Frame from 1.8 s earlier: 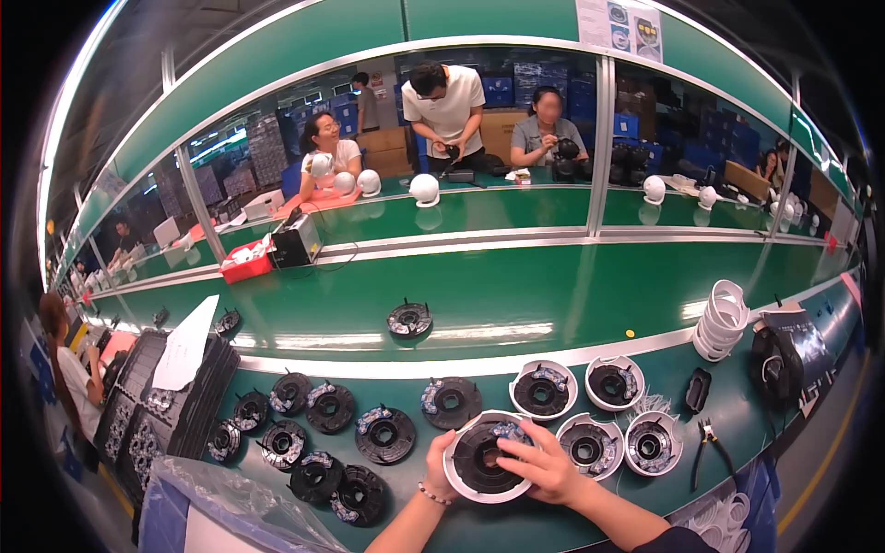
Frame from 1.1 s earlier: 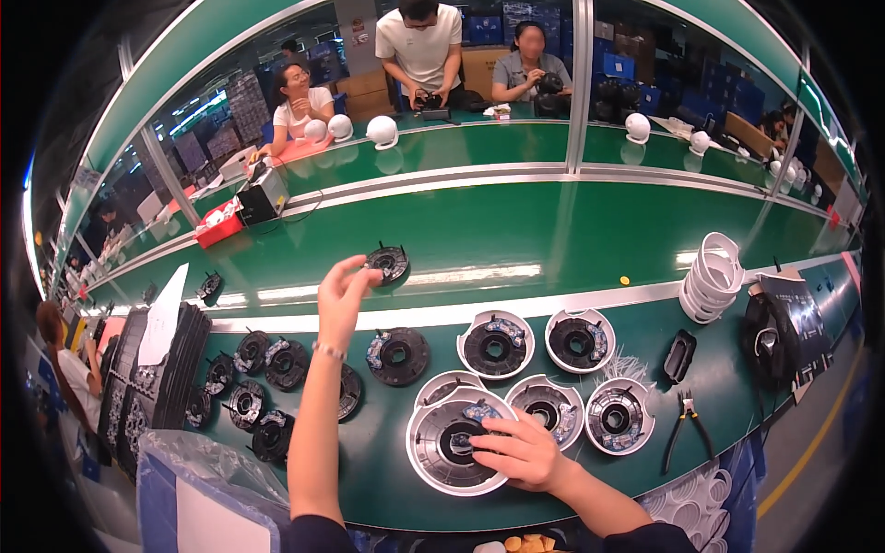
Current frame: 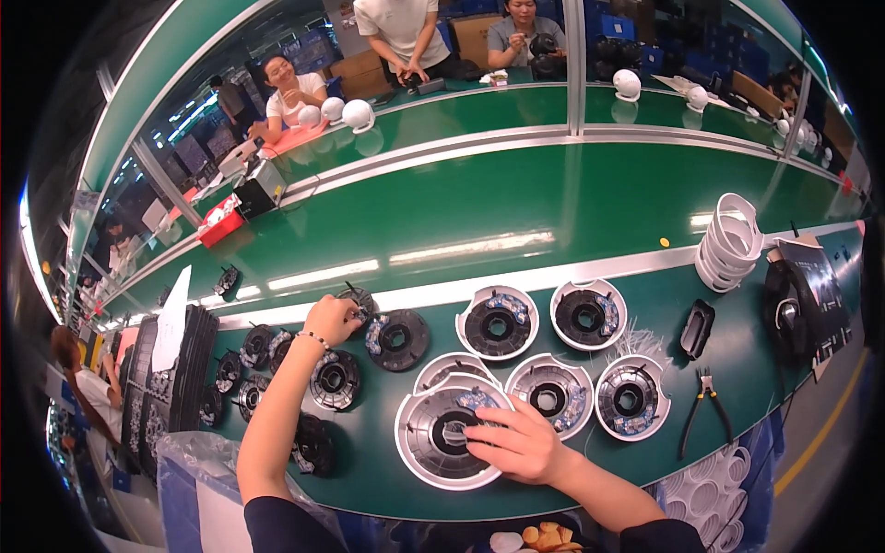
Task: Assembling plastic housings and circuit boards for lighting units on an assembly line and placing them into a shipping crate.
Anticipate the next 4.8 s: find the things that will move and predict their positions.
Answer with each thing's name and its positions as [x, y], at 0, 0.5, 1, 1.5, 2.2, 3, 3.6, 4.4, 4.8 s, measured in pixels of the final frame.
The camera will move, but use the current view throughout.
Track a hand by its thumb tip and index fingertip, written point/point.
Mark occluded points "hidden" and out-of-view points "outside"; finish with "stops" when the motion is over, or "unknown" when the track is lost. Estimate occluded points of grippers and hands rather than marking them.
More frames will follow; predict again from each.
white round housing with black insert: [454, 433] [449, 432] [245, 497] outside outside outside hidden hidden hidden
left hand: [356, 324]/[353, 312] [419, 415]/[424, 388] [252, 513]/[252, 483] outside outside outside outside outside [366, 549]/[364, 533]
right hand: [485, 451]/[478, 446] [484, 451]/[474, 441] [467, 487]/[457, 476] [485, 459]/[462, 447] [492, 444]/[480, 439] [477, 461]/[464, 458] [476, 463]/[466, 460] [516, 462]/[510, 457] [658, 413]/[677, 401]

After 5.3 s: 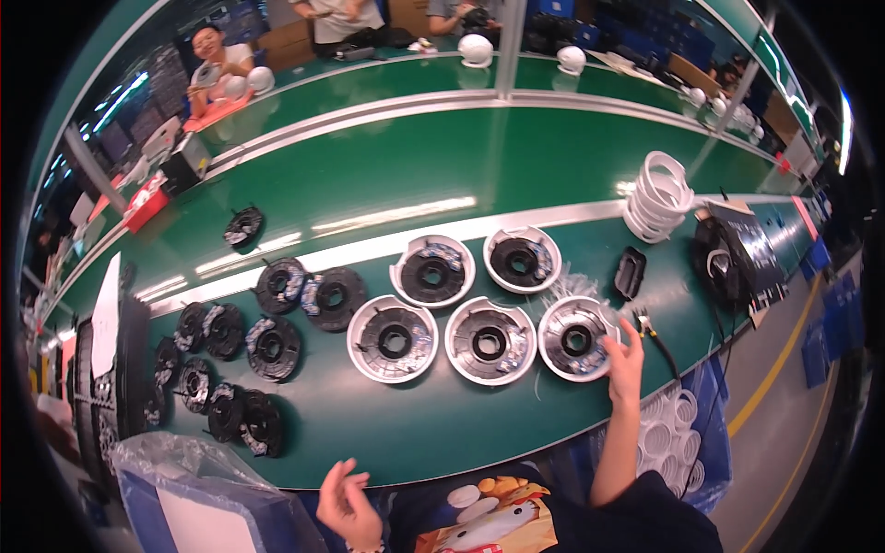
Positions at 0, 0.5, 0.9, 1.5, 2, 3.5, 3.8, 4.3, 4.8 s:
white round housing with black insert: [393, 340] [393, 340] [396, 339] [294, 542] outside outside stops
white round housing with black insert: [578, 339] [594, 334] [585, 320] [593, 279] [446, 328] outside stops
left hand: [347, 482]/[336, 462] [389, 415]/[382, 397] [382, 367]/[394, 376] outside outside unknown
right hand: [605, 338]/[620, 319] [626, 332]/[617, 311] [614, 317]/[593, 301] [625, 281]/[602, 271] [474, 280]/[446, 265] outside outside outside [565, 316]/[565, 291]

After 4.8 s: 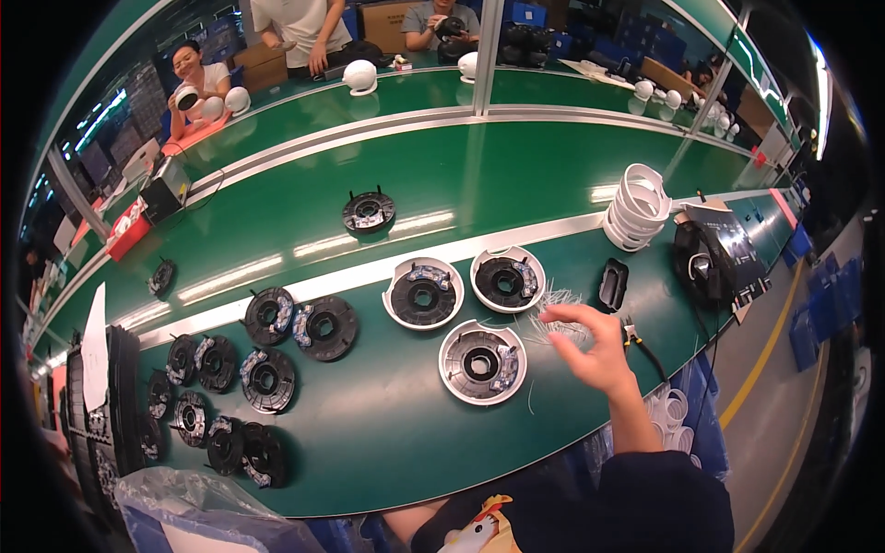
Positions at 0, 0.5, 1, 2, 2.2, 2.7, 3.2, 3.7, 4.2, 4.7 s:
white round housing with black insert: [483, 362] [483, 362] [483, 362] [483, 362] [463, 373] [448, 411] hidden outside hidden hidden
white round housing with black insert: [507, 279] [507, 279] [507, 279] [508, 276] [509, 271] [508, 262] [516, 247] [466, 271] [372, 381] outside
black disc with circuit board: [369, 213] [360, 215] [342, 213] [331, 417] stops
left hand: outside [350, 239]/[358, 212] [350, 245]/[347, 229] [431, 397]/[404, 380] [445, 359]/[418, 350] [417, 405]/[409, 396] unknown
right hand: [539, 338]/[537, 313] [550, 307]/[550, 299] [531, 305]/[536, 287] [537, 264]/[533, 259] [541, 259]/[535, 257] [533, 263]/[520, 263] [533, 253]/[518, 249] [484, 271]/[460, 262] [373, 376]/[351, 360] outside

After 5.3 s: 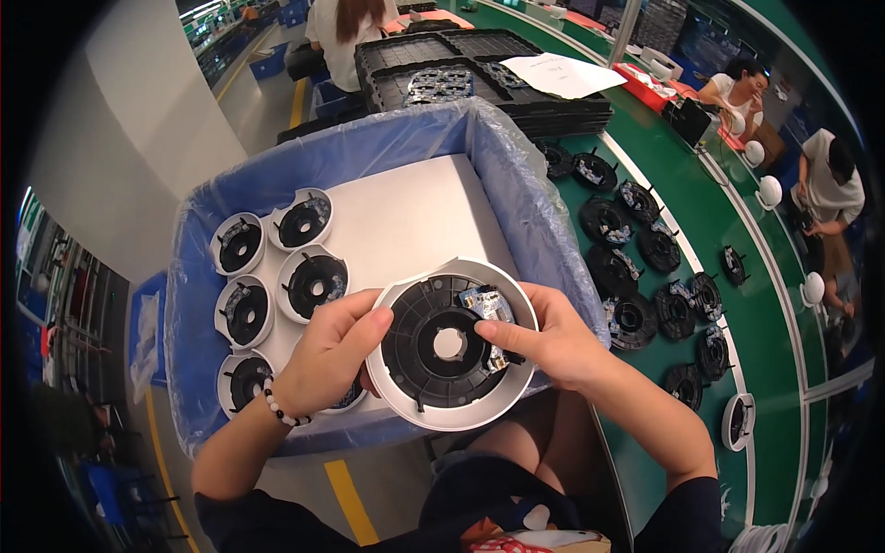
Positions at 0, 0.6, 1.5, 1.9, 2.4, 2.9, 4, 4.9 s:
white round housing with black insert: [451, 344] [422, 337] [429, 336] stops
white round housing with black insert: [738, 422] [738, 422] [738, 422] [738, 422] [738, 422] [738, 422] [738, 422] [733, 399]
black disc with circuit board: [733, 264] [733, 264] [733, 264] [748, 313] [749, 332] [747, 337] [658, 394] [644, 386]
left hand: [385, 312]/[413, 306] [364, 304]/[329, 251] [345, 285]/[334, 254] [327, 263]/[314, 235] [352, 272]/[352, 251] [344, 292]/[343, 262] [361, 307]/[363, 282] [366, 351]/[377, 324]
right hand: [477, 326]/[466, 308] [427, 320]/[440, 313] [692, 342]/[696, 321] [740, 339]/[746, 329] [739, 334]/[742, 335] [745, 333]/[745, 334] [643, 430]/[650, 421] [725, 425]/[736, 407]

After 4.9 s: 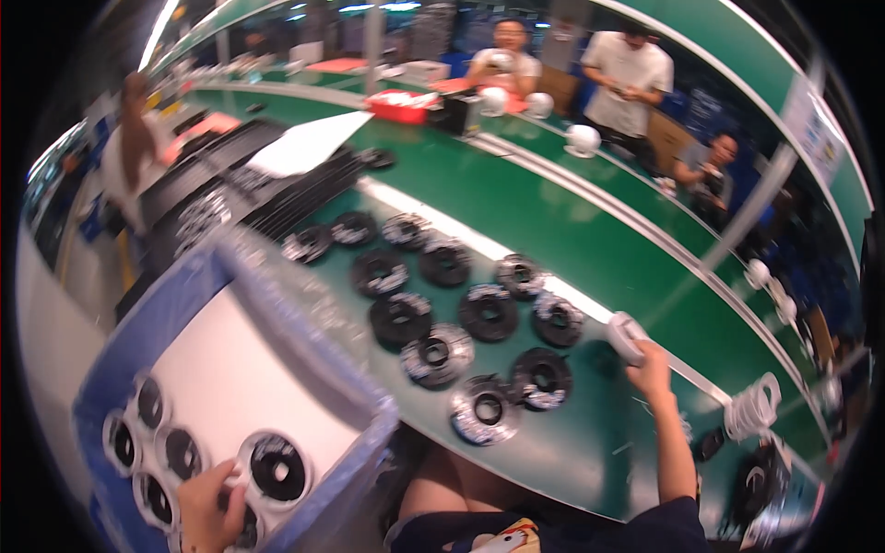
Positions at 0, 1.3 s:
white round housing with black insert: [628, 339] [224, 388]
left hand: [237, 490]/[231, 466] [323, 523]/[311, 495]
right hand: [635, 364]/[636, 344] [246, 413]/[244, 411]

